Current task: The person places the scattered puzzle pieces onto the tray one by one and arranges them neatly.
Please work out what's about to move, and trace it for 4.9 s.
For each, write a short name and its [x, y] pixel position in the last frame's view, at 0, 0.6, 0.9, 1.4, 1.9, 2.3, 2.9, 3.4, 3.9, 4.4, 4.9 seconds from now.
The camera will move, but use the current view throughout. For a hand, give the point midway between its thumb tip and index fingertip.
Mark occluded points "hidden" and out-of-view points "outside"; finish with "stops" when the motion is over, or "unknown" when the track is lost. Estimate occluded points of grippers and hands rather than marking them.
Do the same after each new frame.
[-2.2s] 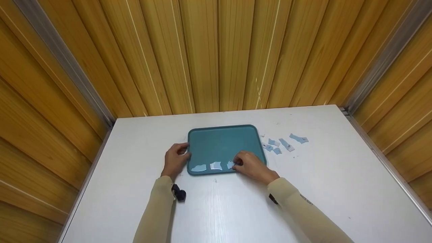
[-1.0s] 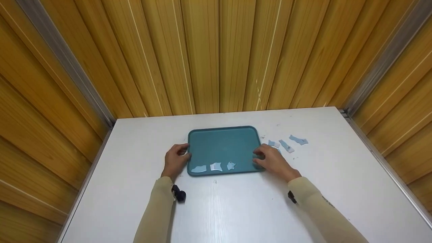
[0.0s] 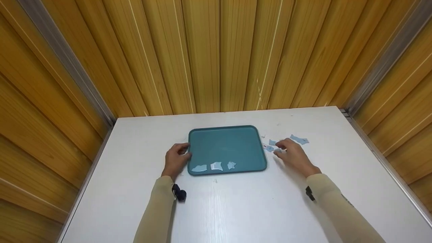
long light blue puzzle piece: [286, 145] [286, 145] [286, 145] [286, 145] [286, 145] [286, 145] [287, 145] [283, 143] [274, 145] [265, 148] [258, 153]
right hand: [279, 151] [287, 150] [290, 150] [292, 150] [293, 151] [295, 151] [296, 152] [293, 149] [285, 150] [276, 153] [268, 157]

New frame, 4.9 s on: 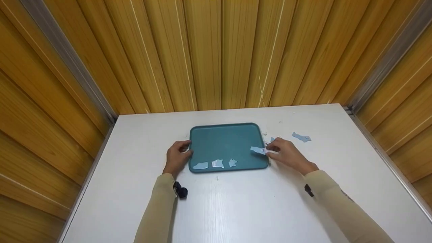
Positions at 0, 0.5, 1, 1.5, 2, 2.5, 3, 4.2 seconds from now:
long light blue puzzle piece: [259, 151] [255, 156] [251, 160] [248, 162] stops
right hand: [270, 154] [265, 159] [261, 163] [258, 165] [257, 165] [256, 165] [257, 164] [277, 151]

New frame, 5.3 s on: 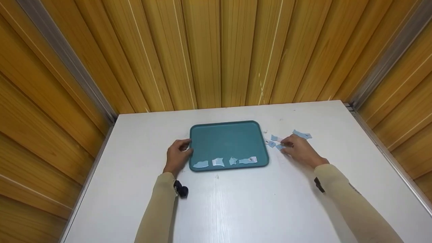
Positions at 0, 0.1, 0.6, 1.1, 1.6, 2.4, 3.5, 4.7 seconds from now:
small square blue puzzle piece: [279, 146] [279, 146] [281, 148] [283, 148] [279, 146] [262, 146] [238, 148] [211, 153]
right hand: [285, 149] [285, 150] [287, 151] [288, 151] [284, 149] [267, 149] [242, 152] [215, 155]

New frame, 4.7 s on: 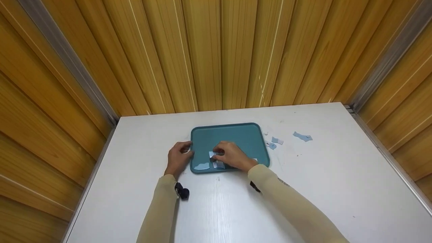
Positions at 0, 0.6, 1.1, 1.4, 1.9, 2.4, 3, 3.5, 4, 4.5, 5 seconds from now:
small square blue puzzle piece: [212, 155] [203, 157] [198, 158] stops
right hand: [216, 157] [207, 159] [202, 160] [201, 161] [202, 161] [204, 160] [220, 152] [238, 147] [253, 147] [265, 145] [276, 144]

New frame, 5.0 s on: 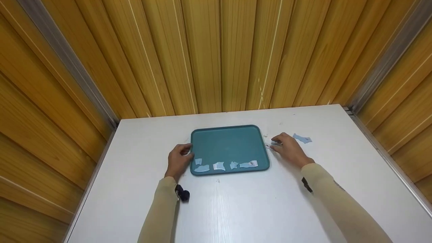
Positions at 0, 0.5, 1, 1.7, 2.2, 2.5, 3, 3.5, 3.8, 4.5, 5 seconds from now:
blue puzzle piece with white end: [275, 142] [275, 142] [275, 142] [277, 143] [278, 142] [275, 140] [262, 141] [247, 143] [240, 145] [227, 150] [220, 153]
right hand: [275, 146] [282, 146] [284, 146] [286, 148] [285, 146] [282, 146] [270, 145] [254, 147] [247, 149] [233, 154] [226, 157]

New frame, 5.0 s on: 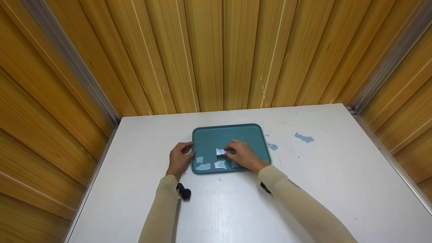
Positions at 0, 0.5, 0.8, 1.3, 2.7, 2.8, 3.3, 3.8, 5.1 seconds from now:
blue puzzle piece with white end: [221, 152] [216, 154] [213, 156] [210, 158] stops
right hand: [228, 155] [223, 157] [220, 158] [216, 160] [227, 152] [230, 151] [246, 148] [262, 147] [277, 149]

